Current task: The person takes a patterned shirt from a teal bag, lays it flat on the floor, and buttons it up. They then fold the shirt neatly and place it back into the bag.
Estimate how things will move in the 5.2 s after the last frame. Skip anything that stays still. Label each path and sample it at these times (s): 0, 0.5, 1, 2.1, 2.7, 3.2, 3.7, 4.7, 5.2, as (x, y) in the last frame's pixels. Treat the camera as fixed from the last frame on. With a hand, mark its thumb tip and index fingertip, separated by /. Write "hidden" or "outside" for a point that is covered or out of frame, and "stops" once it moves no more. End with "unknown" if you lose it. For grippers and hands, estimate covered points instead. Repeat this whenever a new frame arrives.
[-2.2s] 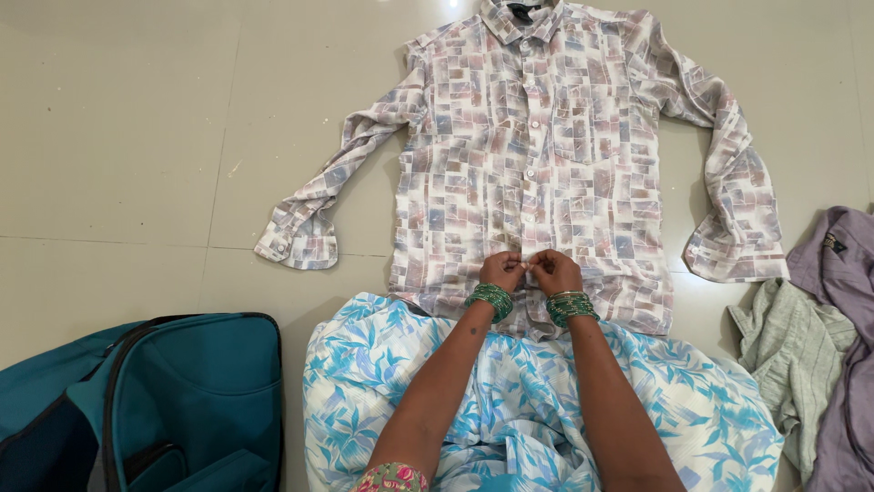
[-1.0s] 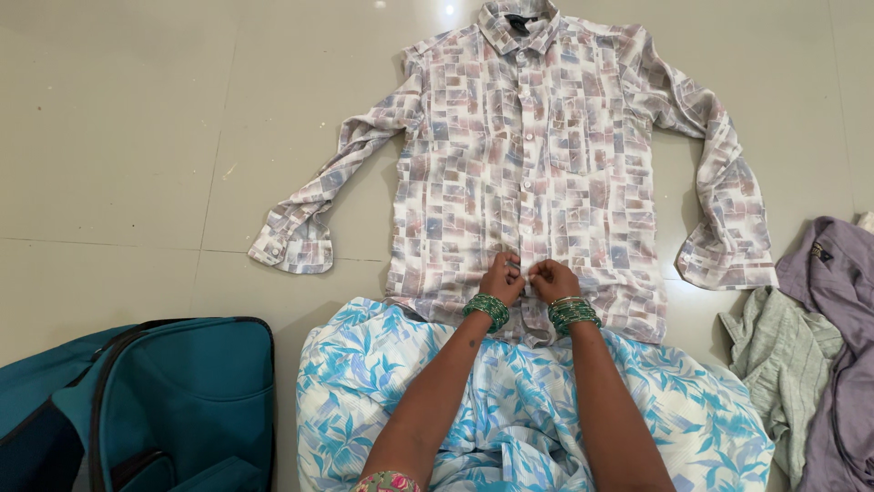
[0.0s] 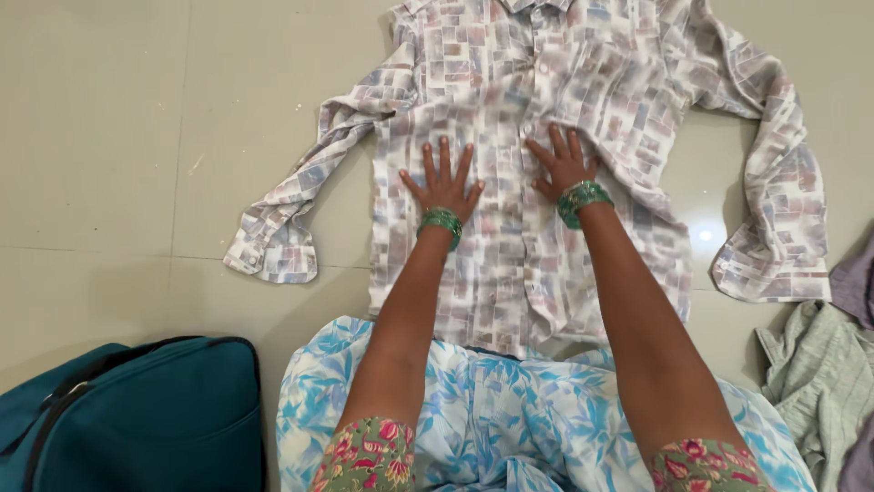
patterned long-sleeve shirt: (530, 157) (527, 160) (530, 163) (538, 174) stops
left hand: (481, 184)/(469, 145) (473, 184)/(462, 142) (527, 317)/(525, 304) (527, 328)/(519, 320) (518, 331)/(519, 289) (520, 313)/(528, 297) (525, 305)/(523, 297) stops
right hand: (533, 188)/(528, 143) (543, 181)/(551, 134) (571, 345)/(581, 313) (568, 307)/(575, 308) (566, 318)/(560, 293) (533, 319)/(545, 305) (535, 302)/(543, 299) (537, 303)/(543, 296) (541, 299)/(539, 299)

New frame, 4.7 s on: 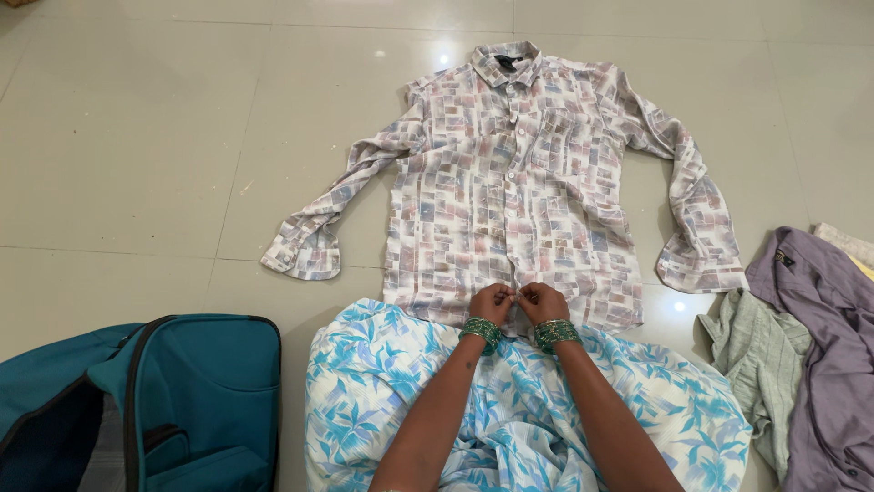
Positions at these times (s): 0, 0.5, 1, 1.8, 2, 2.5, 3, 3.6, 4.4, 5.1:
patterned long-sleeve shirt: (512, 191) (515, 192) (515, 189) (512, 192) (511, 190) (527, 195) (534, 194) (527, 210) (535, 218) (532, 216)
left hand: (512, 297)/(512, 293) (512, 297)/(511, 292) (512, 292)/(507, 289) (519, 300)/(513, 286) (518, 299)/(511, 285) (351, 245)/(323, 220) (311, 243)/(291, 237) (476, 323)/(481, 319) (424, 269)/(416, 248) (427, 278)/(405, 245)
right hand: (519, 297)/(524, 293) (522, 296)/(520, 297) (516, 298)/(522, 296) (528, 297)/(526, 295) (529, 290)/(530, 284) (540, 315)/(542, 311) (571, 317)/(571, 313) (500, 282)/(474, 271) (470, 304)/(466, 289) (472, 271)/(465, 268)

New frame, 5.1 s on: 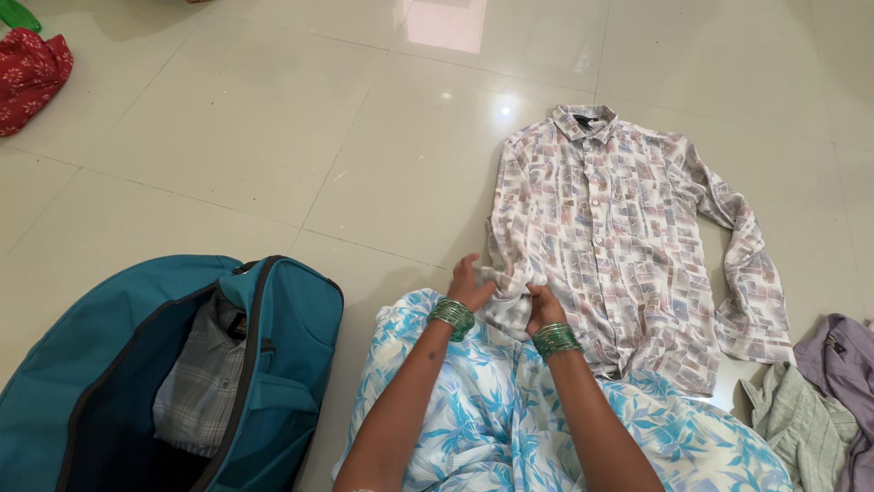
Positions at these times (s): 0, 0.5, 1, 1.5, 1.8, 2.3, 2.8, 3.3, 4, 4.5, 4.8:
left hand: (492, 282)/(477, 250) (480, 258)/(471, 240) (496, 269)/(493, 255) (486, 266)/(485, 255) (488, 265)/(489, 254) (514, 280)/(512, 270) (515, 282)/(517, 273) (515, 279)/(515, 276) (513, 275)/(510, 271) (508, 276)/(508, 272) (506, 269)/(506, 274)
right hand: (531, 286)/(524, 283) (530, 295)/(537, 280) (528, 302)/(536, 293) (524, 305)/(536, 291) (519, 310)/(520, 300) (526, 292)/(542, 283) (536, 285)/(537, 280) (525, 279)/(529, 276) (531, 281)/(523, 277) (516, 283)/(520, 276) (516, 282)/(520, 276)

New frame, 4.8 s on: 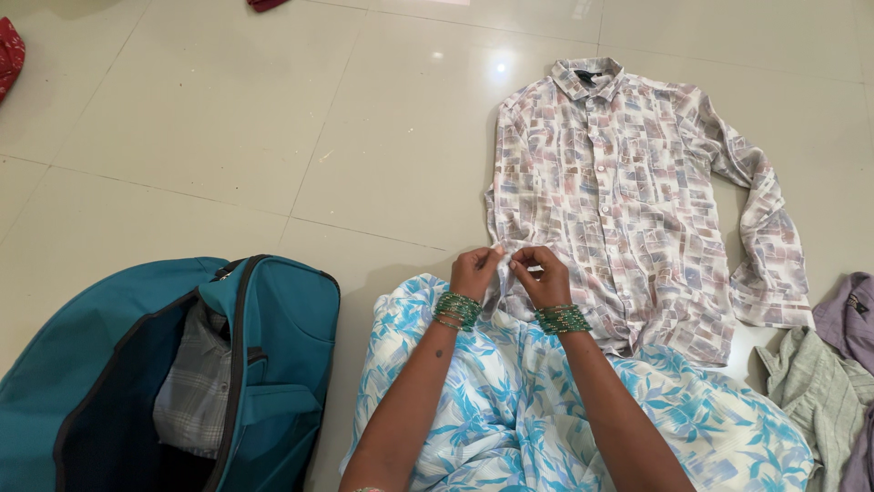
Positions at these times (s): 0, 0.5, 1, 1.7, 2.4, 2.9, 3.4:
patterned long-sleeve shirt: (604, 206) (606, 207) (604, 211) (604, 212) (593, 211) (575, 205) (547, 210)
left hand: (501, 252)/(502, 257) (501, 257)/(500, 253) (494, 260)/(486, 247) (493, 258)/(483, 244) (356, 202)/(362, 198) (493, 236)/(482, 217) (525, 296)/(513, 240)
right hand: (512, 265)/(517, 258) (508, 264)/(512, 259) (503, 266)/(504, 259) (498, 266)/(505, 271) (576, 310)/(579, 286) (543, 309)/(558, 287) (654, 278)/(654, 270)

